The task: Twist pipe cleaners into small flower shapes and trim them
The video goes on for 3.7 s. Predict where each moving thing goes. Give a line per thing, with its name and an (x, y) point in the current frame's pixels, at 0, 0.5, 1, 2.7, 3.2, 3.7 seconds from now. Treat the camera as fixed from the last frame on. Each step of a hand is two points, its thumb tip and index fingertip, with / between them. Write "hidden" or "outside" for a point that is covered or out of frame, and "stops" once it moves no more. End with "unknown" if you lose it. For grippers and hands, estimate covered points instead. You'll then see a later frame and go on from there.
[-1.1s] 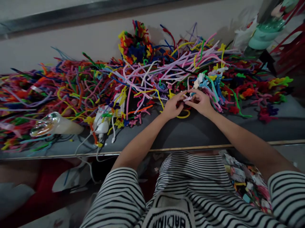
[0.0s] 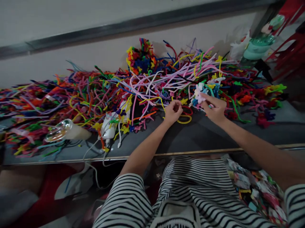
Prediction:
small pale pink pipe cleaner flower: (200, 96) (199, 110) (198, 114) (192, 125) (192, 119) (190, 116)
scissors with red and yellow handles: (184, 115) (184, 115) (184, 115) (187, 85) hidden hidden
left hand: (182, 108)/(181, 105) (184, 107)/(183, 105) (195, 124)/(191, 125) (195, 119)/(195, 115) (195, 123)/(190, 119) (192, 116)/(191, 115)
right hand: (199, 105)/(196, 99) (198, 111)/(197, 108) (201, 115)/(199, 115) (184, 65)/(204, 63) unknown

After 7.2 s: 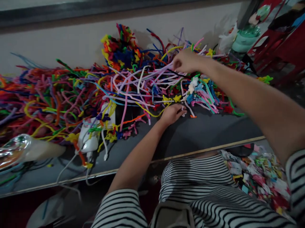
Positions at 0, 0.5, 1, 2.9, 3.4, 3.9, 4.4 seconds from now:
white pipe cleaner: hidden hidden hidden (194, 65) (201, 119) (196, 134) (190, 114)
left hand: (186, 112)/(185, 110) (184, 109)/(184, 109) (182, 107)/(180, 108) (181, 109)/(175, 89) (180, 110)/(183, 103) (184, 112)/(184, 108) (187, 118)/(173, 113)
right hand: (177, 73)/(172, 73) (191, 64)/(191, 62) (188, 63)/(188, 62) outside/(198, 26) (191, 98)/(192, 94) (182, 127)/(184, 120) (192, 111)/(197, 112)

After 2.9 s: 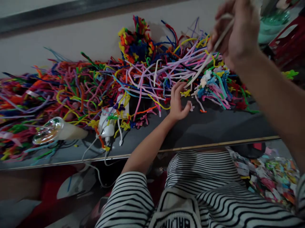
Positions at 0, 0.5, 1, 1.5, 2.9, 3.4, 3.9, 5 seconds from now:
scissors with red and yellow handles: hidden hidden hidden hidden hidden (258, 52) (216, 96) (226, 122)
white pipe cleaner: (210, 55) (212, 113) (205, 127) (201, 107) (171, 70) (179, 76) (182, 78) (200, 88)
left hand: (192, 101)/(187, 81) (191, 102)/(194, 96) (195, 105)/(194, 102) (197, 111)/(183, 106) (164, 80)/(172, 98) (165, 83)/(174, 99) (168, 84)/(175, 99) (192, 95)/(193, 100)
right hand: outside/(220, 11) (204, 91)/(205, 86) (192, 119)/(194, 113) (204, 104)/(208, 105) unknown

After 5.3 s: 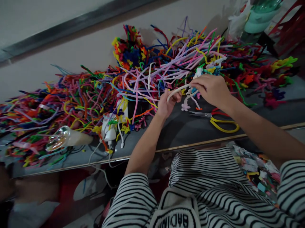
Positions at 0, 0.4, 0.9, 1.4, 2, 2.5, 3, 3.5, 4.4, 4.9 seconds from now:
scissors with red and yellow handles: (218, 119) (218, 119) (218, 119) (214, 118) (218, 120) (226, 113) (197, 105) (200, 105) (199, 108) (198, 110)
white pipe cleaner: (179, 89) (181, 70) (192, 81) (185, 79) (183, 78) (174, 75) (179, 82) (185, 88) (188, 94) (187, 96)
left hand: (163, 87)/(180, 98) (176, 91)/(182, 85) (186, 98)/(186, 91) (180, 96)/(179, 100) (174, 94)/(174, 96) (172, 93)/(171, 95) (175, 99)/(173, 101) (179, 102)/(174, 106) (182, 102)/(179, 104) (181, 104)/(177, 106)
right hand: (192, 84)/(189, 85) (192, 81)/(191, 83) (183, 94)/(184, 98) (217, 116)/(215, 107) (230, 125)/(225, 116) (218, 117)/(227, 115) (189, 102)/(195, 113) (189, 101)/(197, 113) (187, 106)/(200, 113) (187, 105)/(200, 116)

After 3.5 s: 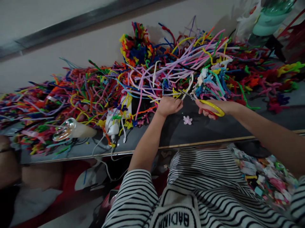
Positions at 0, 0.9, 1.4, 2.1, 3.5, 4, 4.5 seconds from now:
scissors with red and yellow handles: (203, 104) (202, 109) (199, 111) (198, 113) (250, 82) stops
white pipe cleaner: (189, 87) (192, 93) (191, 95) hidden (191, 95) stops
light blue flower with lilac stem: hidden hidden hidden hidden (236, 63) (239, 48) (220, 67)
left hand: (182, 101)/(177, 105) (185, 101)/(181, 102) (184, 103)/(180, 105) (183, 104)/(180, 106) (186, 100)/(187, 98) stops
right hand: (193, 101)/(200, 113) (190, 105)/(202, 113) (190, 104)/(202, 116) (188, 103)/(201, 115) (238, 68)/(238, 65) (238, 61)/(233, 57) (237, 75)/(228, 76)

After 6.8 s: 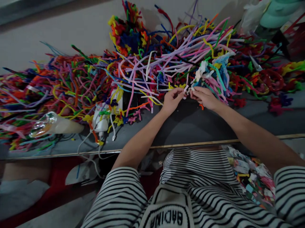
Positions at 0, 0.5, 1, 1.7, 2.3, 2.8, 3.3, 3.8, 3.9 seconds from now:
small pale pink pipe cleaner flower: (185, 94) (186, 94) (185, 95) (186, 95) (187, 100) (188, 96) (187, 96) (188, 101) (188, 99)
white pipe cleaner: (190, 91) (189, 91) (189, 92) (191, 96) (191, 97) (192, 95) (193, 96) (191, 100) (192, 98)
left hand: (185, 91)/(185, 92) (184, 94)/(184, 92) (183, 93)/(184, 95) (184, 97)/(185, 98) (186, 98)/(184, 103) (187, 97)/(187, 100) (186, 97)/(184, 101) (189, 101)/(186, 104) (188, 101)/(186, 103)
right hand: (191, 88)/(192, 97) (188, 94)/(188, 98) (188, 94)/(188, 99) (189, 97)/(187, 98) (191, 95)/(187, 95) (191, 94)/(189, 94) (190, 96)/(189, 98) (190, 100)/(189, 101) (191, 99)/(188, 99)

